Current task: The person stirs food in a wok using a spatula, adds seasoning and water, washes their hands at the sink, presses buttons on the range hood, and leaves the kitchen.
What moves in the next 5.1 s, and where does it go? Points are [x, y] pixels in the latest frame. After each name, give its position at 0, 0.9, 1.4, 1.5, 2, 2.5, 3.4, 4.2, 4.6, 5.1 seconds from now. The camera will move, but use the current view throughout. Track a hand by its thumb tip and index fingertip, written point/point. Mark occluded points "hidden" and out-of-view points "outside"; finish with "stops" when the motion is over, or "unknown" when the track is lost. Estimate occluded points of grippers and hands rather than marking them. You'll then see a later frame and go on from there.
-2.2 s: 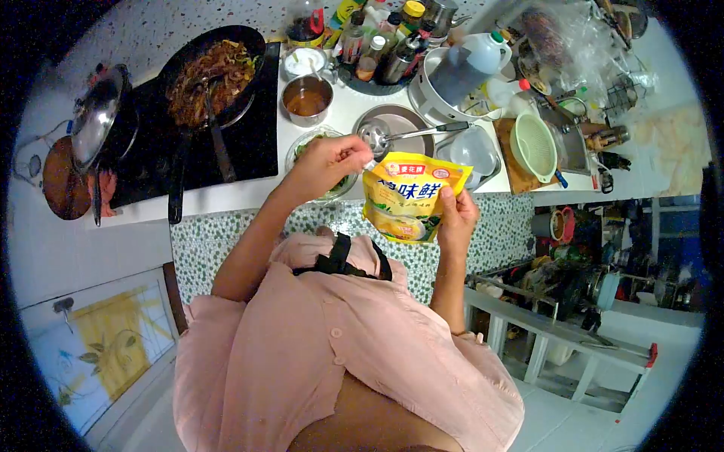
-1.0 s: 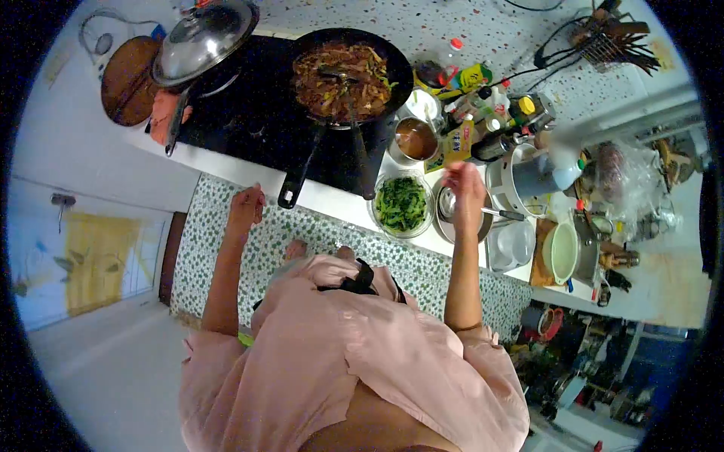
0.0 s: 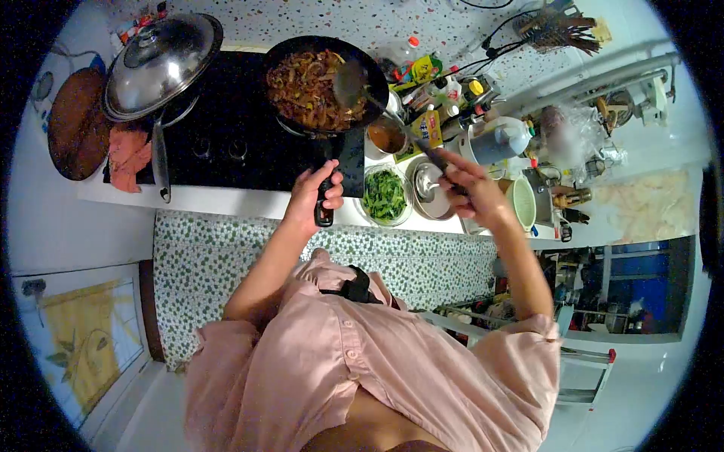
metal spatula with black handle: [402, 127] [379, 104] [392, 98] [398, 86] [372, 80] [415, 113] [369, 96] [403, 97] [396, 69] [393, 99]
right hand: [452, 170]/[439, 154] [457, 128]/[430, 105] [434, 126]/[418, 104] [447, 113]/[432, 88] [397, 96]/[376, 71] [477, 121]/[452, 100] [425, 115]/[399, 91] [442, 118]/[430, 102] [438, 76]/[429, 81] [465, 120]/[444, 97]

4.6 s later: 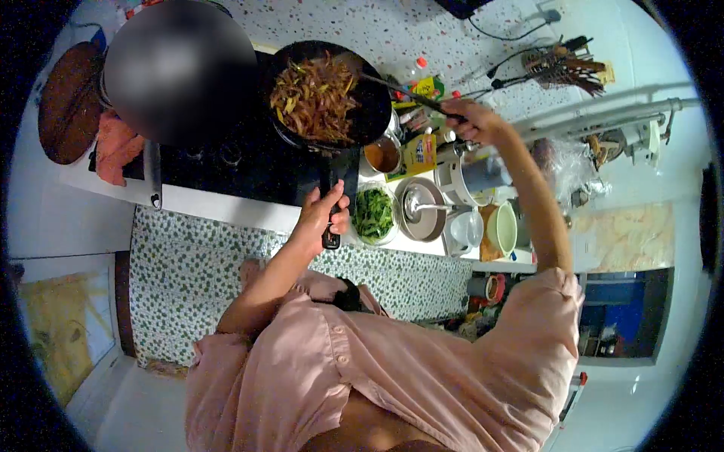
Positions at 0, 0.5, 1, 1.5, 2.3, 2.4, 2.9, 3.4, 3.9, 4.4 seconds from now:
metal spatula with black handle: [405, 92] [403, 126] [387, 126] [372, 80] [387, 125] [403, 129] [417, 149] [357, 173] [340, 156] [340, 156]
left hand: [341, 185]/[339, 192] [342, 186]/[341, 188] [340, 186]/[342, 186] [339, 187]/[342, 185] [342, 187]/[341, 187] [341, 187]/[343, 185] [344, 187]/[343, 189] [340, 184]/[349, 185] [336, 184]/[354, 187] [315, 206]/[329, 198]
right hand: [447, 106]/[437, 109] [473, 158]/[457, 133] [432, 159]/[425, 135] [417, 100]/[409, 85] [442, 161]/[433, 138] [454, 157]/[444, 133] [457, 205]/[456, 179] [389, 229]/[376, 215] [446, 211]/[455, 204] [471, 242]/[467, 247]

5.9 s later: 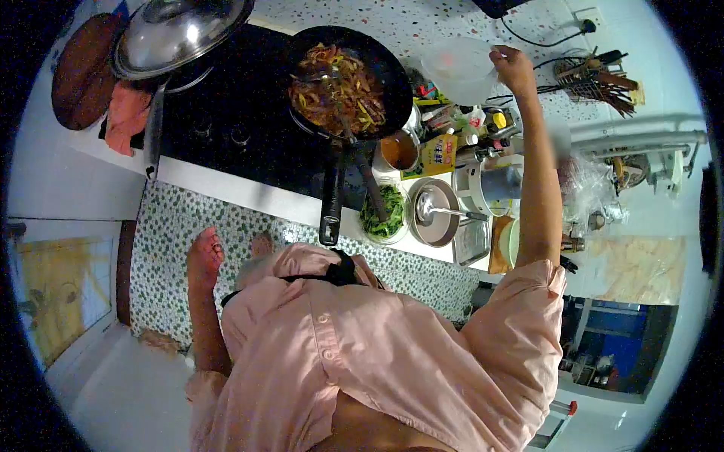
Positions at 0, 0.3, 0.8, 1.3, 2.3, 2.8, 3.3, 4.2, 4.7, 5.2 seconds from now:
metal spatula with black handle: [354, 147] [354, 147] [354, 147] [354, 147] [354, 147] [354, 147] [346, 132] [431, 153] [457, 96] [421, 103]
translucent plastic bowl: [462, 70] [452, 61] [424, 41] [372, 26] [538, 232] [473, 240] [479, 244] stops
left hand: [208, 235]/[213, 230] [201, 243]/[205, 234] [189, 251]/[195, 248] [185, 260]/[189, 256] [244, 234]/[250, 229] [260, 229]/[266, 227] [335, 176]/[349, 183] [350, 174]/[353, 177] stops
right hand: [489, 52]/[492, 51] [473, 39]/[478, 34] [441, 15]/[450, 12] outside [549, 255]/[543, 252] [475, 258]/[483, 261] [365, 197]/[378, 149] [498, 192]/[481, 166] [486, 120]/[485, 120] [497, 136]/[477, 107]

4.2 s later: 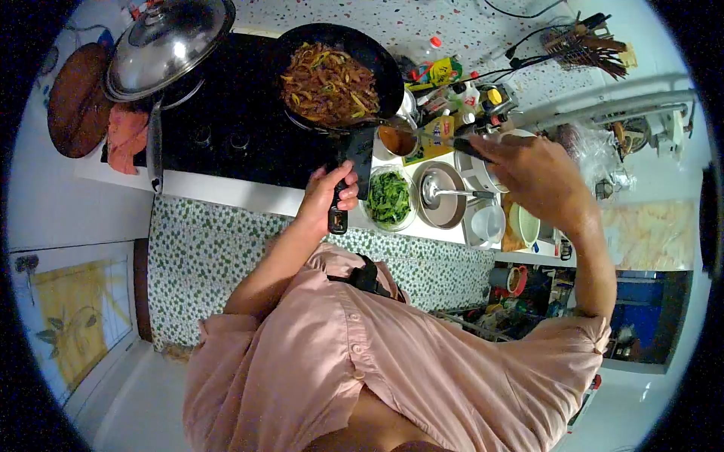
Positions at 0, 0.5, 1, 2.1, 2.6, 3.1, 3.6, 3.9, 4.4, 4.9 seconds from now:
metal spatula with black handle: [424, 133] [445, 76] [409, 87] [426, 104] [376, 50] [440, 117] [420, 101] [422, 130] [371, 119] [393, 138]
left hand: [348, 164]/[351, 166] [349, 165]/[353, 167] [351, 164]/[350, 169] [346, 164]/[352, 164] [349, 163]/[349, 166] [349, 163]/[352, 166] [350, 166]/[355, 163] [349, 165]/[353, 164] [336, 158]/[347, 164] [274, 111]/[269, 101]
right hand: [493, 163]/[473, 139] [475, 95]/[474, 95] [485, 108]/[462, 83] [475, 104]/[467, 110] [429, 55]/[418, 51] [511, 144]/[491, 117] [454, 137]/[445, 109] [471, 171]/[465, 146] [403, 147]/[394, 139] [434, 182]/[420, 172]

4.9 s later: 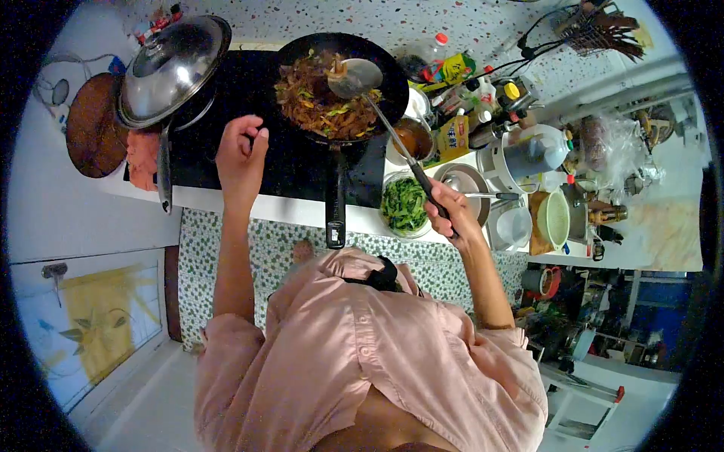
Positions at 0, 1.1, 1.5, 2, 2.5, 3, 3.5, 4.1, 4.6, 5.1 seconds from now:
metal spatula with black handle: [399, 145] [391, 172] [393, 166] [402, 139] [403, 132] [399, 139] [410, 141] [408, 147] [403, 142] [392, 120]
small piece of stir-fried food: [337, 75] [308, 109] [314, 103] [305, 248] [304, 342] [310, 422] hidden hidden hidden hidden
left hand: [263, 132]/[258, 123] [298, 117]/[295, 107] [299, 113]/[299, 104] [251, 243]/[262, 234] outside [318, 418]/[337, 420] [310, 402]/[330, 401] [283, 412]/[303, 409] [266, 365]/[283, 349] [247, 158]/[233, 140]
right hand: [437, 190]/[424, 180] [446, 227]/[431, 215] [444, 224]/[431, 211] [431, 207]/[434, 188] [426, 199]/[428, 179] [423, 208]/[429, 187] [420, 213]/[429, 193] [413, 217]/[420, 196] [415, 213]/[420, 194] [447, 150]/[438, 134]

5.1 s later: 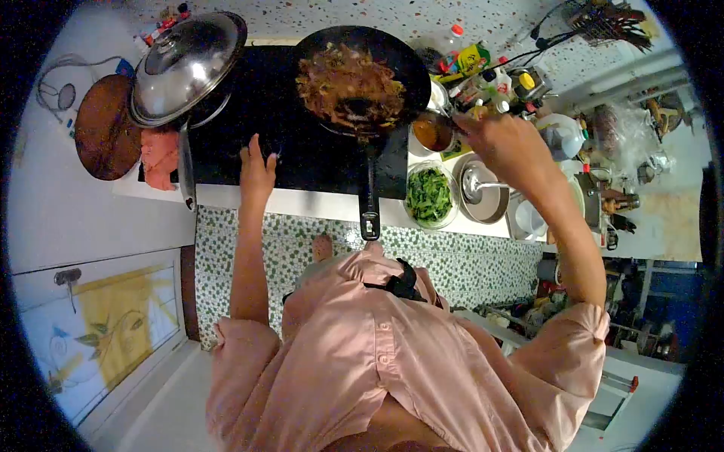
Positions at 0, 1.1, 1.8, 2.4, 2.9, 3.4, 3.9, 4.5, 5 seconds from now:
metal spatula with black handle: [424, 111] [454, 122] [426, 95] [466, 75] [391, 46] [469, 101] [429, 66] [407, 132] [383, 148]
black wok with stir-fry: [361, 81] [361, 81] [364, 80] [360, 77] [357, 76] [358, 75] [354, 75] [422, 87] [496, 152]
left hand: [271, 152]/[255, 135] [296, 144]/[281, 131] [376, 169]/[385, 173] [379, 168]/[387, 175] [374, 169]/[381, 175] [376, 168]/[382, 175] [379, 170]/[384, 177] [373, 165]/[385, 171] [349, 211]/[368, 216]
right hand: [479, 140]/[469, 124] [496, 187]/[495, 170] [521, 112]/[486, 91] [500, 86]/[492, 86] [435, 47]/[421, 37] [547, 125]/[515, 99] [464, 104]/[449, 79] [455, 181]/[446, 151] [492, 268]/[503, 247]

